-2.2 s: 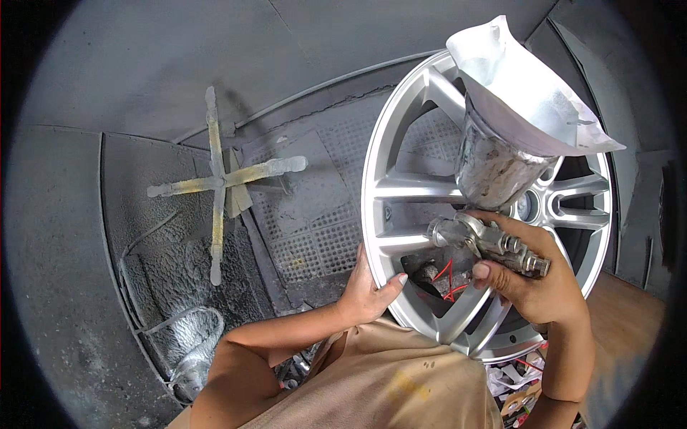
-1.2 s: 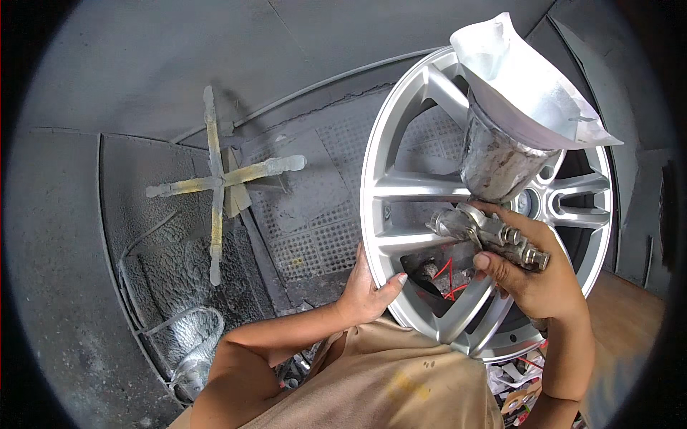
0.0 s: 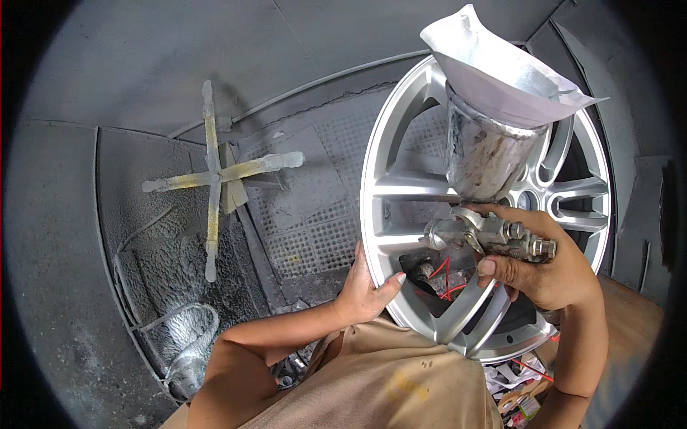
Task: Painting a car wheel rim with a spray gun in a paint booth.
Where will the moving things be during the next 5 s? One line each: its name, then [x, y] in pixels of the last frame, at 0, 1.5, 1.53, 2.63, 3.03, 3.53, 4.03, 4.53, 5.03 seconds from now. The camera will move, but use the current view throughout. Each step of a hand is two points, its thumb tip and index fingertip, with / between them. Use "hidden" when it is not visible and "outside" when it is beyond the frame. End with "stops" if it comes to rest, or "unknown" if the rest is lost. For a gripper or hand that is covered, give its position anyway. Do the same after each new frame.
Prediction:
silver alloy wheel rim: [526, 201] [526, 202] [526, 202] [527, 210] [528, 213] stops
spray gun with paint cup and paper strainer: [485, 210] [491, 209] [491, 210] [492, 219] stops
right hand: [481, 270]/[469, 223] [483, 265]/[476, 216] [484, 264]/[476, 217] [485, 280]/[475, 231] [483, 283]/[474, 234] [486, 285]/[478, 235] [486, 285]/[477, 235] [486, 286]/[478, 236] [485, 282]/[477, 228]

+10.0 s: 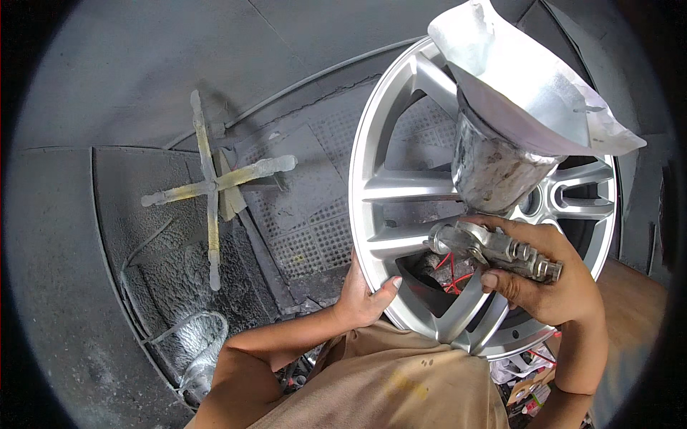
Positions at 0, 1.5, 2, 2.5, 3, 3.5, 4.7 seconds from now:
silver alloy wheel rim: [530, 205] [513, 204] [476, 169] [468, 168] [485, 181] [485, 183] [523, 218]
spray gun with paint cup and paper strainer: [488, 220] [542, 342] [548, 358] [548, 352] [544, 353] [544, 347] [534, 334]
left hand: [394, 282]/[377, 240] [368, 245]/[359, 205] [334, 85]/[326, 71] [374, 128]/[356, 91] [428, 171]/[426, 125] [419, 182]/[419, 142] [452, 314]/[458, 295]
right hand: [488, 284]/[472, 227] [517, 384]/[530, 333] [527, 388]/[544, 344] [526, 378]/[545, 337] [519, 380]/[538, 341] [524, 370]/[541, 333] [515, 361]/[526, 322]

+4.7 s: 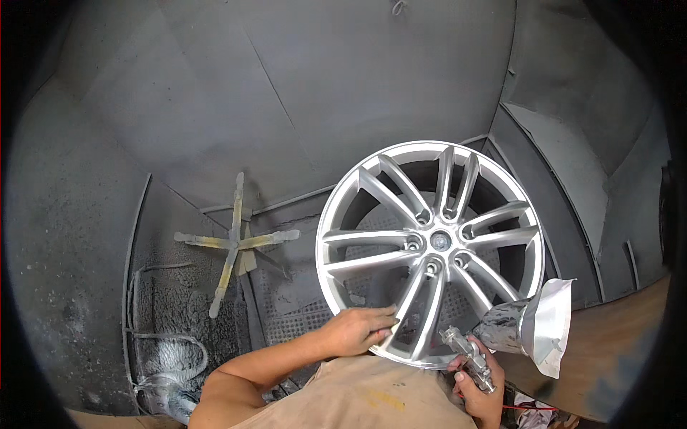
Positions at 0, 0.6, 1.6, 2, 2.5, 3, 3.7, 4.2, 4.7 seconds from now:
silver alloy wheel rim: [439, 241] [454, 251] [475, 260] [477, 260] [481, 259] [474, 258] [465, 255] [460, 261] [457, 267]
spray gun with paint cup and paper strainer: [479, 345] [474, 349] [466, 347] [466, 349] [462, 350] [469, 375] [472, 370] [497, 368] [530, 363]
left hand: [386, 332]/[393, 317] [383, 297]/[372, 266] [359, 298]/[366, 270] [365, 323]/[372, 292] [367, 296]/[372, 262] [396, 200]/[398, 177] [415, 179]/[415, 162] [415, 161]/[412, 165] [410, 178]/[414, 169]
right hand: [457, 373]/[471, 340] [458, 377]/[462, 347] [457, 373]/[455, 347] [454, 377]/[454, 353] [446, 376]/[449, 352] [446, 394]/[460, 372] [452, 388]/[463, 366] [478, 382]/[490, 361] [501, 375]/[507, 374]

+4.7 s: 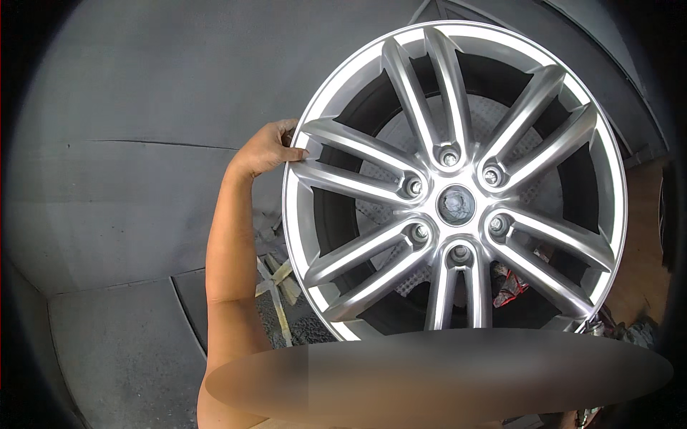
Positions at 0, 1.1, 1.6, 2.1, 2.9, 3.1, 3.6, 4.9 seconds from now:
silver alloy wheel rim: [456, 205] [454, 208] [462, 201] [469, 200] [475, 201] [474, 194] [472, 196] [476, 205]
spray gun with paint cup and paper strainer: [606, 332] [586, 345] [553, 375] [509, 385] [460, 366] [439, 369] [427, 372] [409, 359]
left hand: [307, 153]/[310, 134] [292, 132]/[305, 127] [296, 132]/[307, 124] [297, 138]/[313, 124] [312, 159]/[316, 121] [323, 153]/[309, 101] [317, 149]/[326, 99] [282, 167]/[319, 158]
right hand: [554, 382]/[579, 347] [521, 374]/[540, 354] [497, 392]/[519, 375] [463, 394]/[488, 383] [434, 368]/[454, 363] [410, 367]/[442, 362] [388, 372]/[437, 361] [365, 365]/[412, 353]

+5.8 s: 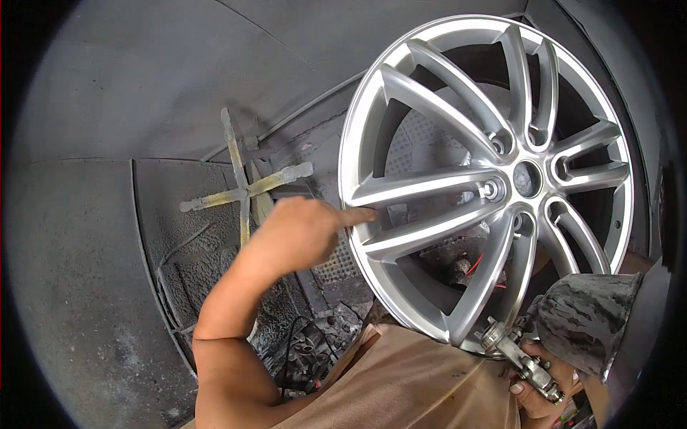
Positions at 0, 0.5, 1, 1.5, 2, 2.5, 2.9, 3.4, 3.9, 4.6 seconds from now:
silver alloy wheel rim: [525, 179] [520, 174] [503, 163] [482, 165] [469, 170] [468, 168] [469, 165] [473, 164] [477, 164] [493, 187]
spray gun with paint cup and paper strainer: [534, 344] [586, 334] [593, 358] [574, 406] [577, 403] [589, 383] [594, 372] [600, 358] [612, 339] [595, 375]
left hand: [325, 233]/[354, 212] [349, 236]/[351, 246] [327, 125]/[339, 143] [292, 113]/[316, 114] [265, 161]/[289, 158] [273, 166]/[291, 164] [278, 166]/[294, 161] [281, 166]/[299, 160] [290, 168]/[307, 158] [318, 270]/[327, 253]
right hand: [515, 386]/[540, 340] [546, 381]/[571, 332] [566, 383]/[594, 340] [542, 428]/[582, 385] [550, 418]/[584, 381] [563, 399]/[592, 361] [570, 390]/[598, 351] [575, 376]/[602, 336] [592, 349]/[616, 318] [561, 400]/[598, 350]

